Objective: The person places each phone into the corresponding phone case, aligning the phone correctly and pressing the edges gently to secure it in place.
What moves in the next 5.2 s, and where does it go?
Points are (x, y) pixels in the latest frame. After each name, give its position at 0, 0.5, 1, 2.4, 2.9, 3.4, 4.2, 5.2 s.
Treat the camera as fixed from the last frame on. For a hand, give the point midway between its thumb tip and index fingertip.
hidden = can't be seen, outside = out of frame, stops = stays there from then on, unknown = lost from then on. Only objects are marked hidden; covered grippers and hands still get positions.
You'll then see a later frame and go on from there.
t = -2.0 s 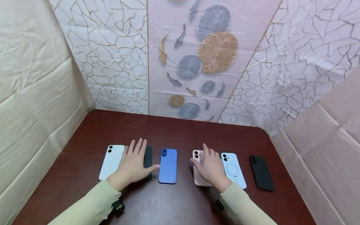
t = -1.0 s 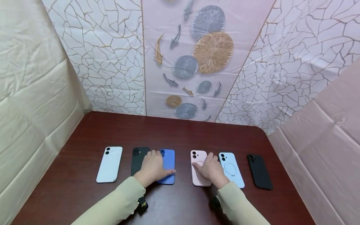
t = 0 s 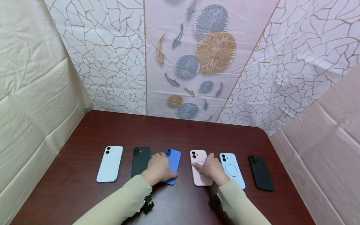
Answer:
pink phone case: (201, 167) (200, 166) (200, 166) (192, 161) (190, 161) (184, 161) (178, 164) (177, 168)
left hand: (174, 164) (174, 166) (173, 165) (168, 158) (172, 159) (173, 157) (174, 154) (176, 161)
right hand: (206, 160) (205, 160) (205, 159) (202, 153) (199, 154) (194, 156) (188, 158) (188, 150)

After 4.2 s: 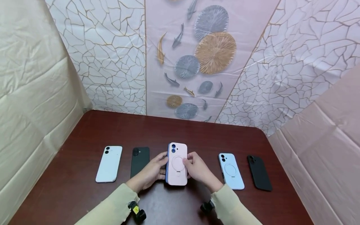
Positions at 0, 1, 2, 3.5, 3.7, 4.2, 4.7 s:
pink phone case: (178, 164) (177, 168) (175, 170) (173, 170) (173, 171) (173, 170) (179, 163)
left hand: (173, 154) (176, 161) (174, 157) (172, 154) (171, 154) (172, 154) (177, 164)
right hand: (188, 158) (187, 150) (186, 153) (183, 153) (182, 154) (183, 153) (190, 146)

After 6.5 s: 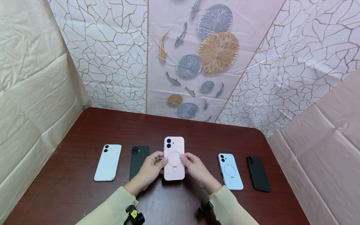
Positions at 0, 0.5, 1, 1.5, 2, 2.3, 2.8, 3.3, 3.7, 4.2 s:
pink phone case: (174, 158) (173, 157) (172, 153) (174, 150) (176, 154) (178, 158) (175, 163) (175, 165) (176, 168) (175, 169)
left hand: (172, 159) (171, 157) (170, 154) (175, 164) (175, 168) (177, 167) (173, 161) (172, 160) (175, 165) (174, 170)
right hand: (183, 157) (181, 159) (181, 160) (183, 157) (184, 153) (186, 153) (184, 158) (185, 159) (186, 163) (185, 164)

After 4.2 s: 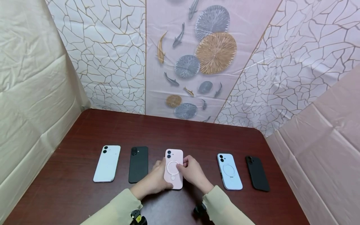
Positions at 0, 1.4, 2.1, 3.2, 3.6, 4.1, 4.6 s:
black phone: (138, 164) (138, 164) (138, 164) (138, 164) (138, 164) (142, 162) (145, 161)
left hand: (173, 170) (173, 172) (172, 168) (143, 157) (143, 158) (145, 162) (145, 163)
right hand: (184, 164) (183, 164) (184, 162) (234, 160) (235, 164) (232, 166) (231, 166)

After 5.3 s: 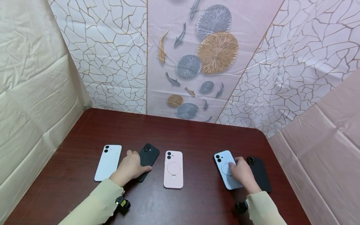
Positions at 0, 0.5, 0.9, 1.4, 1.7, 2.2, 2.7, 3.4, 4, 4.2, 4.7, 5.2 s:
black phone: (146, 161) (145, 163) (147, 156) (159, 155) (164, 156) (164, 157) (162, 159) hidden hidden hidden hidden hidden
light blue phone case: (228, 169) (226, 168) (214, 159) (197, 153) (184, 154) (179, 157) (174, 159) (171, 160) (169, 161) (169, 161) (170, 164) (169, 165)
left hand: (147, 161) (144, 158) (147, 154) (158, 153) (163, 153) (165, 155) (167, 158) (169, 157) (169, 158) (169, 158) (170, 160) (170, 163)
right hand: (236, 161) (232, 158) (220, 150) (204, 145) (192, 146) (187, 149) (183, 151) (180, 152) (181, 152) (181, 152) (182, 147) (181, 149)

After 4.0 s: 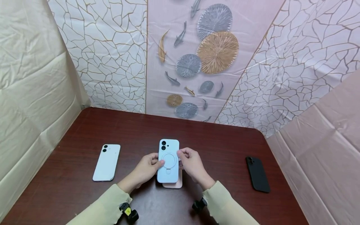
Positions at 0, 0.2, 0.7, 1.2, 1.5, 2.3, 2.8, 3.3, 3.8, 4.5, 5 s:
light blue phone case: (168, 161) (168, 161) (169, 164) (169, 165) (170, 166) (165, 169) (164, 170) (164, 171) (164, 172) (172, 157) (173, 155)
left hand: (168, 158) (168, 158) (170, 160) (170, 163) (170, 164) (165, 151) (164, 152) (165, 150) (164, 152) (170, 166) (169, 164)
right hand: (180, 152) (180, 152) (181, 147) (181, 149) (181, 150) (177, 152) (176, 153) (175, 152) (175, 153) (187, 141) (186, 139)

